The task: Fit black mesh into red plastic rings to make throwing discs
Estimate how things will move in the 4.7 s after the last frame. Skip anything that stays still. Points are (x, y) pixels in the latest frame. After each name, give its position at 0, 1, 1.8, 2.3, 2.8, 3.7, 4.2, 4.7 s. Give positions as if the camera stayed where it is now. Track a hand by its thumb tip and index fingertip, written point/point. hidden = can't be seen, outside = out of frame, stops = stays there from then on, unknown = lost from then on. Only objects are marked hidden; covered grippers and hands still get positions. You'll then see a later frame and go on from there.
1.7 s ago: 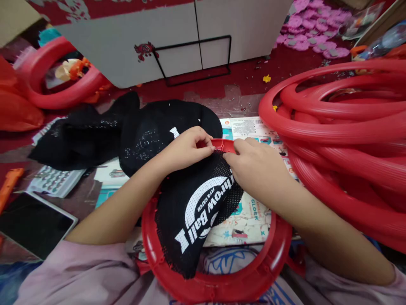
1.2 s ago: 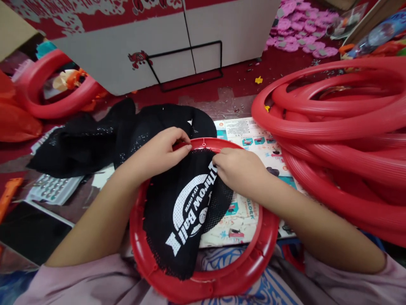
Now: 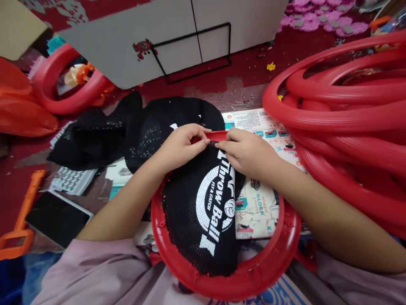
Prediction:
red plastic ring with pegs: (225, 216) (224, 215) (223, 212) (221, 211) (214, 214) (218, 212) (219, 213) (215, 212)
left hand: (208, 141)/(203, 146) (205, 143)/(206, 145) (210, 141)/(208, 145) (210, 141)/(207, 145) (198, 147)/(198, 134) (208, 138)/(204, 145) (209, 137)/(205, 144) (208, 138)/(213, 130)
right hand: (225, 148)/(217, 148) (229, 150)/(220, 148) (225, 147)/(221, 147) (225, 145)/(226, 148) (228, 163)/(227, 166) (228, 149)/(220, 147) (230, 147)/(225, 147) (231, 159)/(220, 158)

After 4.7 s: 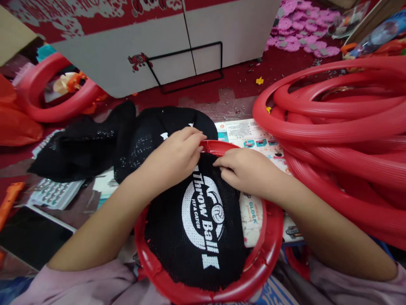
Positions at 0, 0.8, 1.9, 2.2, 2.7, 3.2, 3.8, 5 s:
red plastic ring with pegs: (209, 222) (209, 224) (206, 224) (212, 221) (212, 221) (212, 220) (211, 219) (217, 226)
black Throw Ball mesh: (197, 216) (198, 217) (199, 218) (205, 215) (206, 213) (206, 212) (207, 214) (214, 218)
left hand: (202, 148)/(207, 140) (206, 150)/(203, 156) (200, 157)/(198, 148) (209, 154)/(209, 156) (207, 149)/(204, 151) (208, 148)/(205, 152) (195, 154)/(193, 138) (208, 149)/(205, 154)
right hand: (224, 168)/(214, 168) (223, 157)/(216, 155) (221, 163)/(215, 164) (221, 158)/(217, 160) (223, 154)/(218, 155) (221, 152)/(219, 155) (219, 171)/(224, 178) (228, 156)/(217, 158)

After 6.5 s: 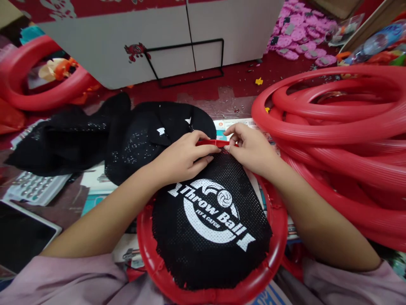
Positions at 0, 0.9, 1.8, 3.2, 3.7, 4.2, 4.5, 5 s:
left hand: (211, 157)/(219, 150) (208, 154)/(214, 145) (205, 155)/(209, 148) (201, 147)/(198, 152) (208, 162)/(216, 143) (209, 163)/(218, 151) stops
right hand: (231, 147)/(223, 137) (234, 147)/(229, 145) (225, 164)/(228, 165) (223, 157)/(211, 159) (227, 147)/(224, 153) (227, 147)/(224, 151) (228, 149)/(223, 143) (228, 146)/(226, 135)

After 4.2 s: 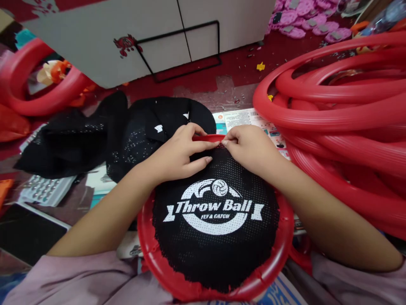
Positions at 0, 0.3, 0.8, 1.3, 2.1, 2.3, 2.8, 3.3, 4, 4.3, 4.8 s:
left hand: (209, 159)/(218, 146) (211, 160)/(218, 145) (211, 159)/(219, 147) (211, 159)/(219, 145) (185, 157)/(186, 139) (206, 144)/(205, 143) (213, 144)/(212, 145) stops
right hand: (227, 141)/(225, 146) (228, 143)/(223, 137) (228, 140)/(225, 129) (227, 139)/(223, 130) (232, 150)/(236, 154) (230, 150)/(232, 154) (246, 139)/(233, 146) (247, 144)/(235, 152) unknown

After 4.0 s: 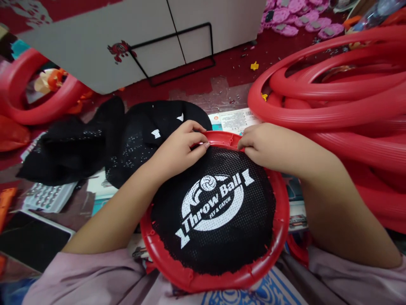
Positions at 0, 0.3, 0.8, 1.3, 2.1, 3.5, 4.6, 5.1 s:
left hand: (207, 145)/(208, 147) (206, 144)/(209, 147) (207, 144)/(208, 147) (208, 145)/(208, 148) (207, 145)/(208, 147) (203, 136)/(201, 141) (206, 140)/(205, 145) (206, 140)/(205, 145)

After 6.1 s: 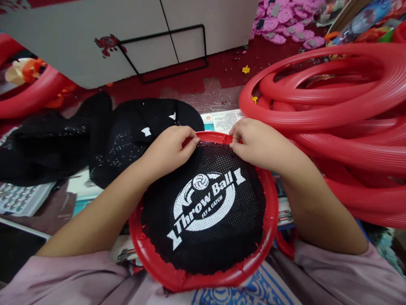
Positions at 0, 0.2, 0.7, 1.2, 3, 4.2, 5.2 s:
red plastic ring with pegs: (204, 211) (203, 211) (204, 212) (202, 220) (106, 64) outside (83, 82)
black Throw Ball mesh: (204, 206) (204, 206) (204, 207) (202, 208) (134, 65) hidden hidden
red ribbed plastic ring: (322, 87) (322, 87) (322, 87) (322, 87) outside (99, 92) (143, 47)
left hand: (198, 140)/(196, 145) (199, 140)/(197, 145) (199, 140)/(197, 144) (162, 146)/(157, 149) outside (87, 190)/outside unknown
right hand: (237, 142)/(234, 149) (239, 142)/(237, 149) (240, 142)/(237, 147) (223, 145)/(227, 148) (226, 185)/(230, 116) (190, 190)/(172, 153) (186, 205)/(176, 174)

